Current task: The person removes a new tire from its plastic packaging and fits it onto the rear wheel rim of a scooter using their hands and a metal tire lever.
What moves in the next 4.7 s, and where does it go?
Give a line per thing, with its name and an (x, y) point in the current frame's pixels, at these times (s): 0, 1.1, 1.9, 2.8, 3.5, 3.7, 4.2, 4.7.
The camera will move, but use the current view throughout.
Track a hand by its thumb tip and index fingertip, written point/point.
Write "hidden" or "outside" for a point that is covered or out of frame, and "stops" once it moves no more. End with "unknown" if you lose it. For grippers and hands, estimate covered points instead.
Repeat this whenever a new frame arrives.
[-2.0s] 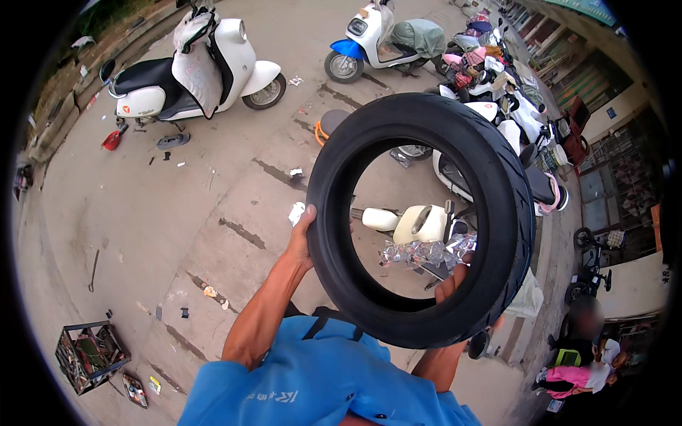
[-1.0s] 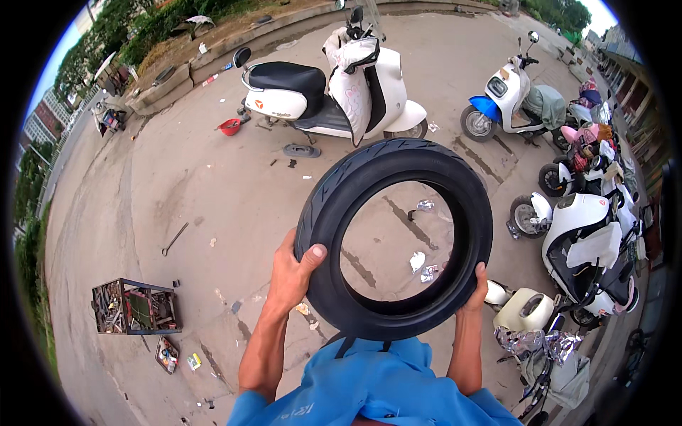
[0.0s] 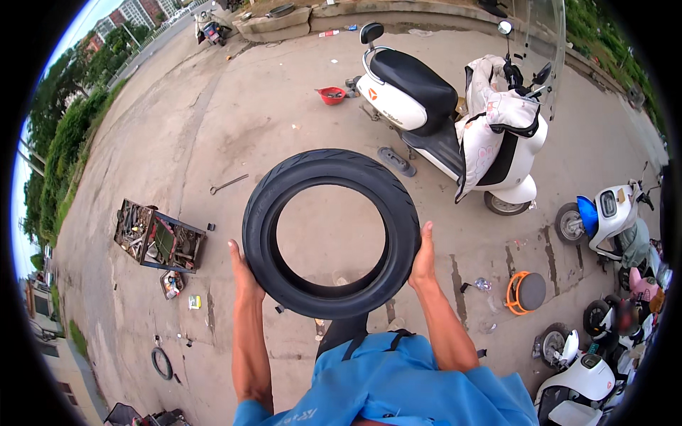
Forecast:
new black tire with blue stripe: (331, 233) (274, 117) (260, 71) (281, 31) (314, 14) (326, 11) (355, 1) (392, 6)
left hand: (233, 238)/(266, 237) (220, 103)/(228, 113) (232, 55)/(230, 52) (261, 20)/(263, 11) outside outside outside outside
right hand: (432, 221)/(402, 218) (338, 128)/(327, 126) (303, 87)/(296, 87) (309, 49)/(305, 47) (325, 39)/(328, 37) (336, 36)/(339, 33) (360, 26)/(362, 25) (381, 30)/(388, 30)

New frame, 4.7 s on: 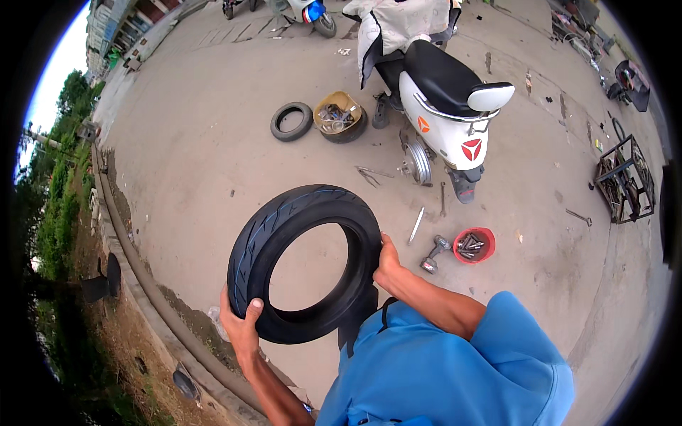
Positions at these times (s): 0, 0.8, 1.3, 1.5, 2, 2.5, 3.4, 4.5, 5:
new black tire with blue stripe: (305, 264) (354, 154) (369, 157) (379, 171) (375, 178) (384, 176) (380, 187) (382, 184) (390, 186)
left hand: (260, 298)/(234, 279) (300, 124)/(310, 126) (261, 205)/(264, 204) (237, 186)/(237, 186) (342, 163)/(348, 160) (390, 165)/(386, 167) (359, 176)/(378, 171) (368, 171)/(385, 168) (377, 170)/(393, 159)
right hand: (382, 234)/(362, 236) (413, 189)/(406, 189) (360, 177)/(388, 175) (369, 187)/(393, 188) (374, 195)/(391, 188) (383, 189)/(402, 181) (426, 190)/(420, 189) (424, 199)/(417, 199) (419, 214)/(414, 212)

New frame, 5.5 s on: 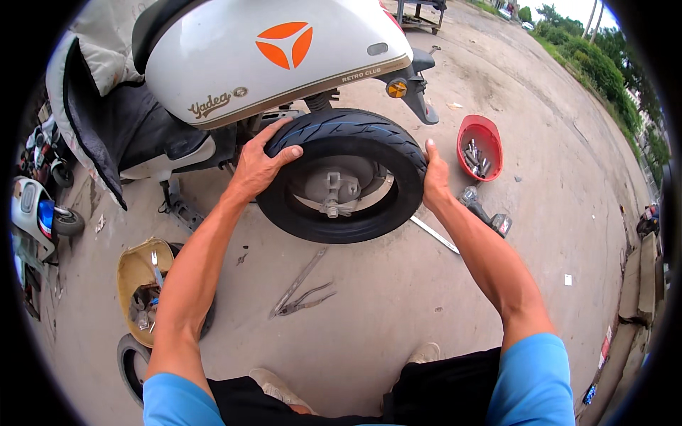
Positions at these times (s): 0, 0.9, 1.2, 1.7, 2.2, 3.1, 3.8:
left hand: (303, 151)/(290, 122) (285, 147)/(271, 126) (282, 150)/(270, 127) (274, 153)/(265, 132) (263, 158)/(257, 139) (258, 159)/(254, 140) (249, 163)/(244, 146)
right hand: (428, 143)/(409, 154) (421, 130)/(407, 147) (419, 128)/(405, 144) (415, 123)/(403, 141) (407, 113)/(396, 133) (403, 106)/(393, 121) (397, 99)/(386, 123)

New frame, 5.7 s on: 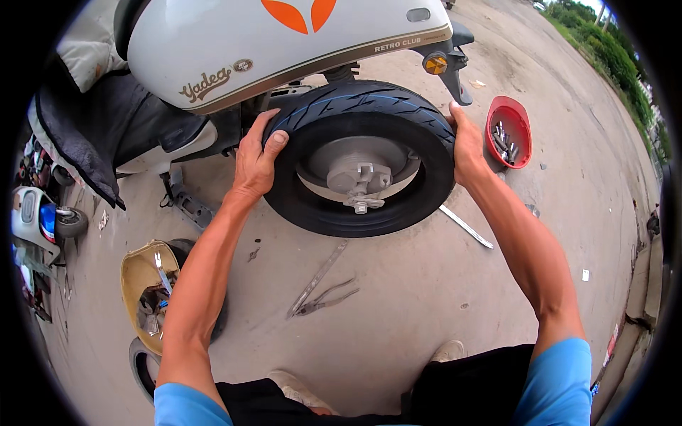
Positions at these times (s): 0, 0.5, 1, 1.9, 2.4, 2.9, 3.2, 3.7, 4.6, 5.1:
new black tire with blue stripe: (359, 158) (362, 159) (352, 167) (353, 165) (352, 165) (345, 188) (341, 187) (326, 181) (341, 200) (348, 204)
left hand: (283, 128)/(279, 113) (310, 87)/(311, 102) (341, 76)/(330, 89) (290, 197)/(271, 163) (303, 168)/(281, 129) (257, 162)/(265, 148) (249, 206)/(280, 207) (226, 150)/(252, 151) (264, 109)/(282, 131) (247, 115)/(275, 131)
right hand: (455, 103)/(438, 122) (469, 128)/(449, 134) (388, 124)/(407, 73) (405, 128)/(426, 83) (429, 163)/(457, 119) (434, 163)/(448, 131) (441, 164)/(449, 143) (437, 194)/(433, 173) (463, 176)/(439, 178) (478, 179)/(448, 183)

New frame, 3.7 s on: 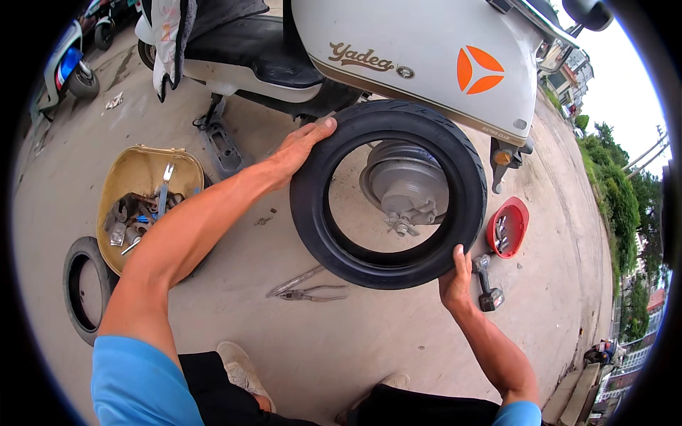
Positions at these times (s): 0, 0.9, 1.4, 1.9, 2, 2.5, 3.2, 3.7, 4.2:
new black tire with blue stripe: (388, 194) (392, 216) (399, 221) (407, 213) (408, 211) (408, 211) (409, 211) (406, 209) (411, 203)
left hand: (332, 118)/(333, 132) (393, 113)/(375, 135) (380, 108)/(370, 131) (343, 137)/(347, 156) (346, 139)/(350, 158) (346, 132)/(348, 147) (341, 121)/(340, 138) (339, 120)/(341, 137) (363, 118)/(360, 126)
right hand: (461, 245)/(457, 230) (484, 241)/(461, 235) (494, 247)/(469, 242) (491, 246)/(468, 240) (489, 247)/(466, 240) (488, 247)/(465, 240) (491, 247)/(457, 239) (487, 246)/(452, 235) (479, 248)/(446, 247)

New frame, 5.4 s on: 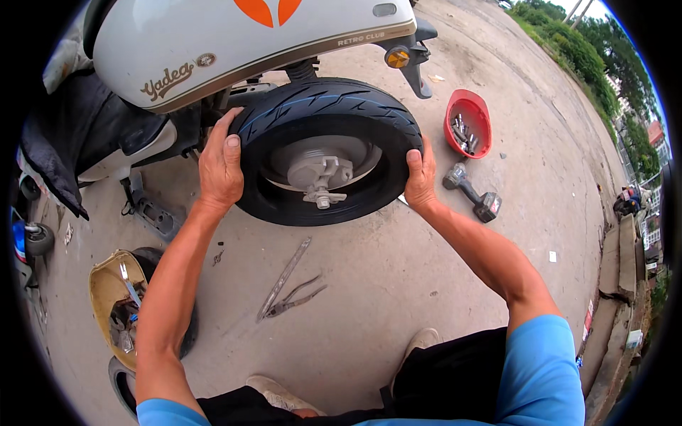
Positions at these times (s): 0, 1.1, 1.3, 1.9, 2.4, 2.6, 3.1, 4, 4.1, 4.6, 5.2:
new black tire with blue stripe: (325, 151) (327, 152) (327, 151) (328, 152) (327, 151) (328, 151) (329, 150) (327, 152) (328, 152) (336, 152) (346, 153)
left hand: (233, 131)/(238, 110) (242, 126)/(244, 102) (245, 125)/(246, 101) (255, 120)/(253, 98) (260, 117)/(257, 96) (263, 116)/(258, 95) (272, 114)/(264, 92) (277, 133)/(243, 95) (277, 128)/(251, 82) (272, 137)/(271, 73) (288, 124)/(312, 64)
right hand: (414, 148)/(413, 131) (417, 155)/(410, 135) (418, 157)/(409, 136) (421, 159)/(409, 139) (423, 160)/(408, 140) (423, 162)/(408, 140) (422, 164)/(408, 142) (406, 136)/(403, 127) (406, 129)/(402, 124) (395, 124)/(399, 105) (407, 125)/(403, 113)

